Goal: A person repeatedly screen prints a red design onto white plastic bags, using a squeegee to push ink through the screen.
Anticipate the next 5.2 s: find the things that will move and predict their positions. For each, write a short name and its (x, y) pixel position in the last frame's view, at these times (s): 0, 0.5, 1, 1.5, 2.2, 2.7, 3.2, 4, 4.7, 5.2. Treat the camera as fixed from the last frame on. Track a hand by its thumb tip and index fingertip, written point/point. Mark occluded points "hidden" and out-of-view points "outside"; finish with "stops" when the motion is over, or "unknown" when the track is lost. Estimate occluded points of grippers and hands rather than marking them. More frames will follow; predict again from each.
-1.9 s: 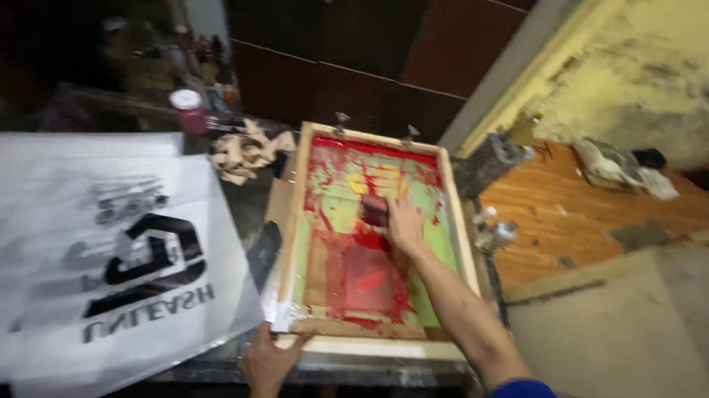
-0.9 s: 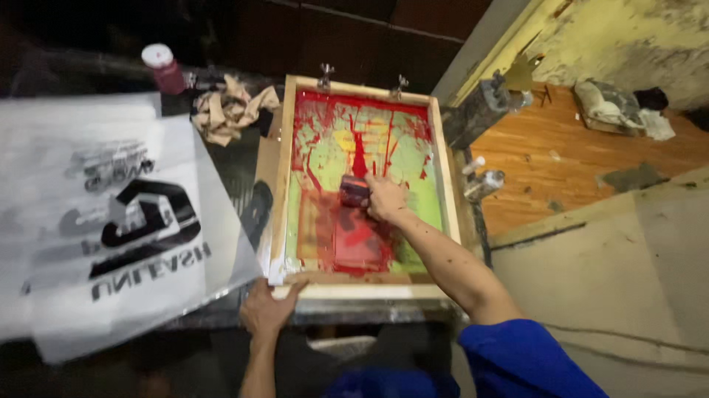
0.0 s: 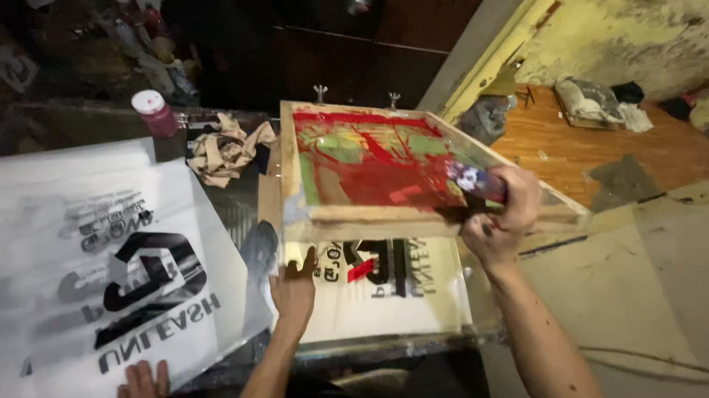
wooden screen printing frame: (393, 166) (395, 167) (417, 159) (425, 157) (422, 150) (417, 149) (413, 153) (365, 212) (365, 212) (374, 210)
ink-stained squeegee: (482, 182) (480, 173) (492, 137) (486, 129) (495, 112) (489, 114) (488, 117) (372, 203) (372, 264) (393, 289)
white plastic bag with logo: (371, 282) (130, 301) hidden hidden hidden hidden hidden hidden hidden hidden
white plastic bag with logo: (144, 287) (154, 289) (164, 290) (323, 273) (366, 263) (367, 264) (367, 261) hidden hidden hidden
left hand: (309, 273)/(304, 264) (76, 258)/(15, 236) (231, 354)/(221, 320) (386, 295)/(360, 268) (413, 306)/(389, 275) (374, 319)/(334, 296) (380, 320)/(337, 296) (324, 328)/(290, 335) (326, 329)/(290, 340) (325, 323)/(293, 340)
right hand: (466, 203)/(489, 179) (481, 206)/(495, 178) (494, 183)/(505, 135) (491, 175)/(509, 120) (503, 160)/(510, 112) (500, 163)/(509, 113) (497, 163)/(504, 115) (380, 226)/(377, 196) (389, 282)/(376, 262) (403, 306)/(399, 284)

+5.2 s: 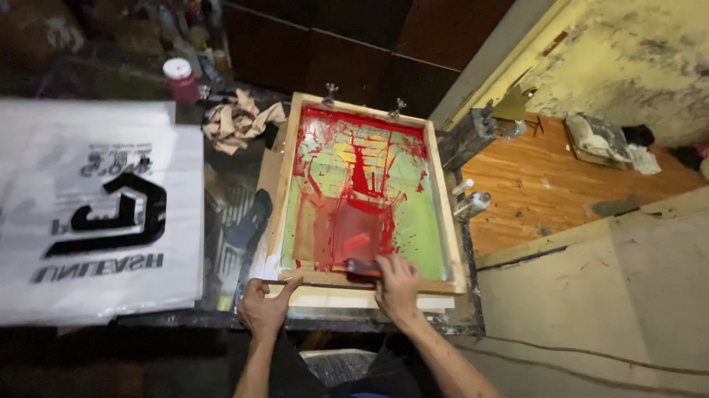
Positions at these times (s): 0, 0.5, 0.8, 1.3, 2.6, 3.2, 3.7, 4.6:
wooden screen printing frame: (363, 193) (388, 143) (407, 129) (412, 124) (430, 98) (425, 99) (417, 101) (409, 101)
ink-stained squeegee: (370, 266) (449, 132) (463, 95) (463, 81) (477, 47) (479, 53) (473, 59) (479, 69)
white plastic bag with logo: hidden (362, 244) (288, 258) (256, 260) (195, 226) (195, 226) hidden hidden
white plastic bag with logo: (105, 219) (105, 219) (105, 219) (105, 219) hidden (208, 240) (268, 248) (340, 255)
left hand: (301, 284)/(269, 295) (288, 248)/(280, 240) (206, 195)/(201, 189) (178, 227)/(169, 234) (233, 342)/(228, 340) (276, 284)/(265, 283) (364, 265)/(351, 270) (285, 271)/(248, 269)
right hand: (378, 284)/(377, 262) (453, 148)/(463, 132) (465, 135)/(478, 91) (463, 133)/(483, 80) (479, 99)/(499, 50) (480, 103)/(501, 46) (478, 104)/(501, 46) (476, 105)/(495, 68)

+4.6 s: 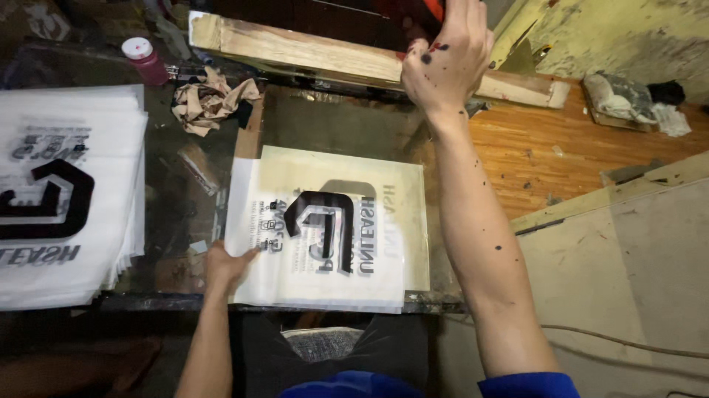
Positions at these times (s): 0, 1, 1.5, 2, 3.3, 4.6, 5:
wooden screen printing frame: (371, 64) (353, 62) (352, 68) (343, 60) (328, 134) (332, 172) (337, 175)
ink-stained squeegee: (423, 15) (418, 14) (412, 16) (405, 9) (363, 176) (330, 193) (349, 242)
white plastic bag with logo: (319, 234) (303, 235) (316, 232) (324, 226) (330, 237) hidden hidden
left hand: (259, 252)/(223, 250) (396, 266)/(415, 260) (409, 247)/(414, 249) (413, 246)/(416, 254) (286, 240)/(276, 222) (272, 274)/(239, 278) (270, 266)/(240, 279)
right hand: (426, 60)/(440, 14) (420, 57)/(434, 8) (418, 53)/outside (411, 52)/outside (371, 191)/(376, 159) (341, 213)/(336, 185) (358, 258)/(354, 235)

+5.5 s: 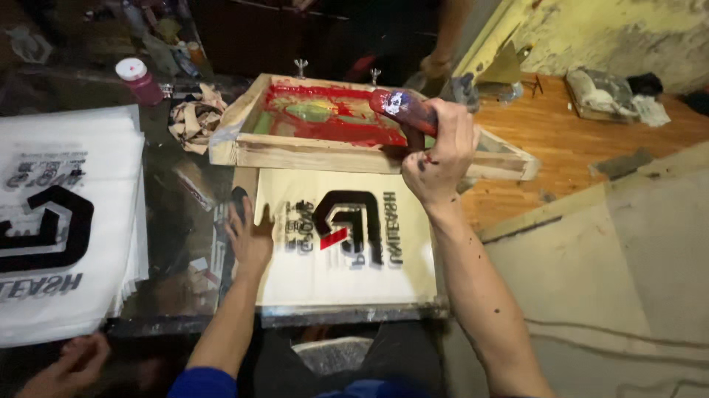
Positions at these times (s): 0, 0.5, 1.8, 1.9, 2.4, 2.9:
wooden screen printing frame: (354, 127) (366, 109) (363, 110) (356, 129) (342, 184) (342, 184)
ink-stained squeegee: (412, 113) (415, 57) (421, 65) (407, 128) (339, 190) (332, 191)
white plastic bag with logo: (346, 234) (251, 231) hidden hidden hidden hidden
white plastic bag with logo: (50, 230) (50, 230) (343, 230) stops
left hand: (277, 220)/(267, 200) (157, 216)/(158, 188) (364, 253)/(338, 217) (338, 252)/(316, 228) (292, 285)/(253, 290) (291, 286)/(253, 291)
right hand: (420, 161)/(430, 115) (431, 110)/(437, 52) (431, 115)/(438, 66) (412, 157)/(418, 127) (349, 211)/(343, 180) (351, 206)/(337, 184)

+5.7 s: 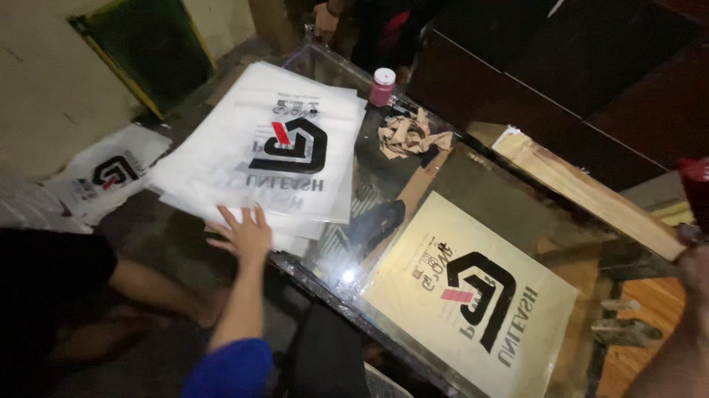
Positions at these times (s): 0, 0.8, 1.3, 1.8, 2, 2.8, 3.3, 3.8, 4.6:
wooden screen printing frame: hidden (621, 222) (596, 211) (592, 206) (594, 205) (585, 204) (581, 202) (559, 228) (497, 250)
ink-stained squeegee: hidden outside (708, 203) (698, 200) (698, 201) (691, 199) (684, 199) (629, 249) (455, 306)
white plastic bag with logo: hidden (390, 264) (440, 285) (453, 288) (456, 282) (459, 283) (458, 283) (470, 298) hidden
left hand: (260, 216)/(250, 215) (423, 355)/(424, 316) (492, 365)/(496, 333) (515, 365)/(519, 341) (516, 364)/(521, 340) (516, 370)/(523, 346) (518, 370)/(524, 346) (415, 282)/(408, 270) (397, 302)/(370, 292)

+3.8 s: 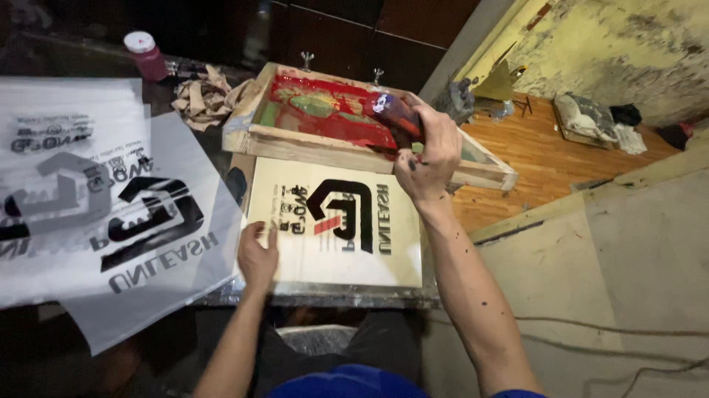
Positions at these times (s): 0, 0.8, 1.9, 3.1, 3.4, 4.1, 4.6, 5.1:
wooden screen printing frame: (354, 124) (336, 169) (336, 169) (402, 84) (408, 78) (395, 80) (387, 84) (383, 79)
ink-stained squeegee: (399, 116) (329, 235) (336, 234) (441, 17) (442, 19) (439, 34) (433, 30) (436, 21)
white plastic bag with logo: (335, 221) hidden hidden (211, 224) (171, 203) hidden hidden hidden
white plastic bag with logo: (150, 227) (150, 227) (150, 227) hidden hidden (232, 232) (343, 223) (342, 220)
left hand: (282, 236)/(270, 229) (275, 263)/(246, 269) (272, 257)/(245, 270) (91, 149)/(39, 151) (215, 212)/(207, 200) (290, 269)/(289, 258) (328, 254)/(313, 225) (321, 238)/(314, 210)
right hand: (407, 141)/(415, 116) (337, 245)/(331, 223) (347, 252)/(342, 231) (446, 78)/(463, 20) (447, 76)/(464, 18) (444, 74)/(461, 46) (439, 85)/(457, 23) (440, 77)/(456, 21)

